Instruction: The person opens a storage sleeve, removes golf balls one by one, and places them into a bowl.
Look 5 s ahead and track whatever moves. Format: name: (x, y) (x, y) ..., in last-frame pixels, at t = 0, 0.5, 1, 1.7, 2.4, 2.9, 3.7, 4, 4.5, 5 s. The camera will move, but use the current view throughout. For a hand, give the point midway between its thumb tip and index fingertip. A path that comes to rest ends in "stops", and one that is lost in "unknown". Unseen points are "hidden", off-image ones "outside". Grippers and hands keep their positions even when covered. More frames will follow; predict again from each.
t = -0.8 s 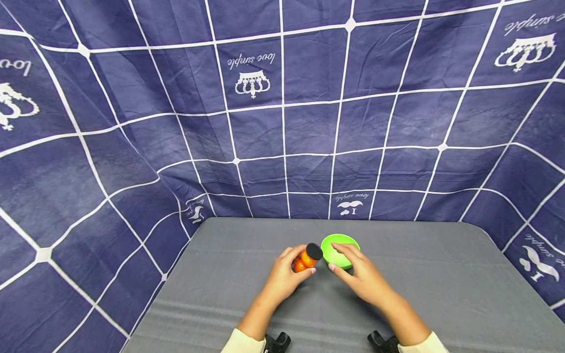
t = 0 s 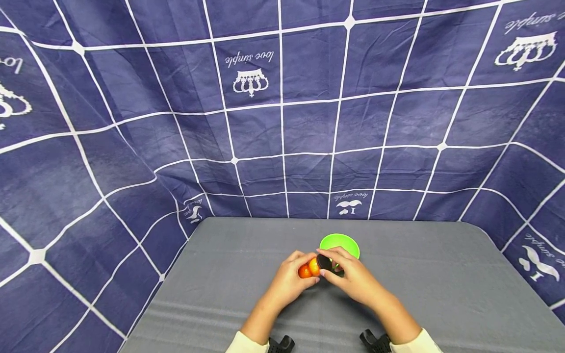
clear plastic sleeve: (306, 270) (307, 272) (308, 273) (306, 271) (302, 265) (299, 262) stops
black round cap: (324, 263) (327, 266) (327, 267) (326, 265) (333, 257) (346, 251) (371, 249) (375, 257) (374, 263) (373, 264)
orange golf ball: (315, 266) (317, 269) (317, 269) (316, 268) (310, 258) (302, 252) (299, 250) (298, 249) stops
orange golf ball: (305, 271) (306, 274) (307, 274) (305, 272) (301, 265) (297, 261) stops
left hand: (316, 271) (318, 274) (318, 276) (316, 275) (309, 263) (302, 256) (299, 255) (297, 254) (295, 255) (292, 256)
right hand: (317, 265) (320, 270) (321, 271) (319, 270) (326, 261) (341, 254) (366, 250) (370, 259) (369, 268) (368, 269)

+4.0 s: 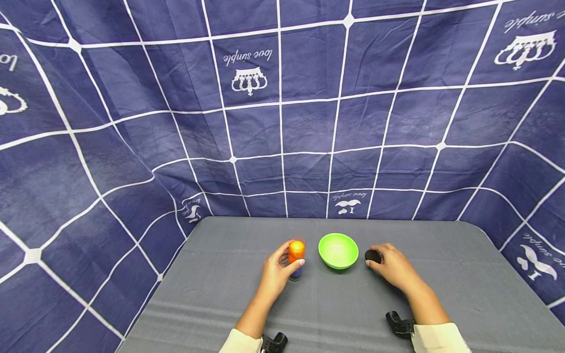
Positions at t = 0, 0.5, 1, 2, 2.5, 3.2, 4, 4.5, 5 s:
orange golf ball: (297, 248) (294, 248) (293, 248) (295, 247) (299, 247) (313, 254) (318, 261) stops
orange golf ball: (295, 259) (294, 258) (293, 258) (293, 258) (293, 257) (302, 261) (305, 265) (304, 258) (305, 256)
left hand: (296, 254) (293, 254) (290, 256) (294, 255) (297, 254) (310, 260) stops
right hand: (369, 259) (368, 267) (367, 269) (366, 247) (355, 243) (337, 254) (326, 264) stops

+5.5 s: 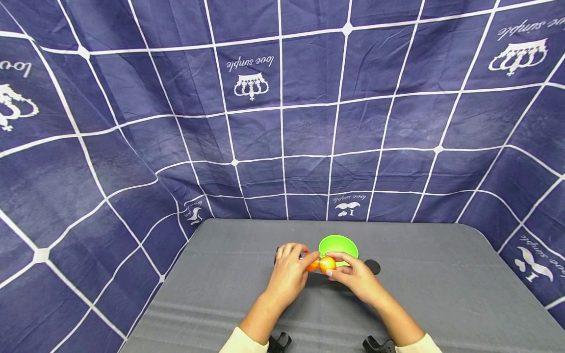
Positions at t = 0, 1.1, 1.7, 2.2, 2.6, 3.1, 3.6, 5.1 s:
orange golf ball: (328, 265) (328, 262) (331, 255) (334, 251) (332, 252) (331, 253) (329, 256) (332, 259)
orange golf ball: (313, 265) (305, 267) (303, 265) stops
blue golf ball: (301, 258) hidden hidden (293, 269) stops
right hand: (324, 268) (326, 265) (328, 258) (331, 254) (329, 255) (328, 256) (328, 260) (332, 251)

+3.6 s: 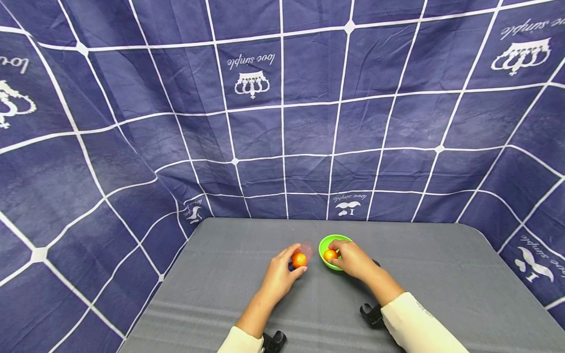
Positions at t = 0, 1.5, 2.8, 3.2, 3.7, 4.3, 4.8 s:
orange golf ball: (299, 260) (301, 261) (301, 258) (298, 255) (300, 254) (324, 262) (324, 262)
blue golf ball: (291, 267) (293, 268) hidden hidden hidden (309, 260) (309, 261)

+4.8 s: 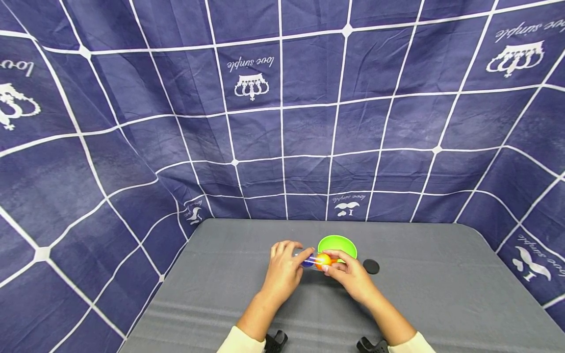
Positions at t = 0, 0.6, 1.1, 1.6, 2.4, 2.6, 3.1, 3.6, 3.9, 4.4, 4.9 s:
orange golf ball: (323, 262) (325, 261) (326, 258) (332, 255) (337, 258) (337, 259) (335, 262) stops
blue golf ball: (308, 261) (302, 262) hidden hidden (291, 267) (291, 267) (290, 266) (290, 265) (290, 265) (289, 265) hidden
right hand: (320, 264) (323, 263) (324, 261) (330, 257) (335, 261) (334, 261) (332, 265) (332, 264) (332, 263) (334, 261) (332, 257)

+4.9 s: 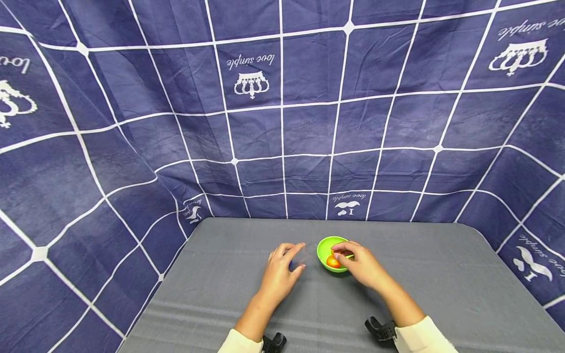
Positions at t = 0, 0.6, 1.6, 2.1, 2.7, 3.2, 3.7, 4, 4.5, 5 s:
blue golf ball: hidden hidden (307, 258) (323, 262) (324, 260) (329, 256) (338, 251) (343, 251) stops
left hand: (303, 258) (306, 259) (303, 260) (303, 260) (304, 260) (304, 260) (299, 255) (294, 252) (290, 251) (288, 250)
right hand: (332, 256) (327, 257) (322, 264) (321, 264) (322, 262) (327, 259) (336, 255) (340, 254) (343, 257) (341, 258)

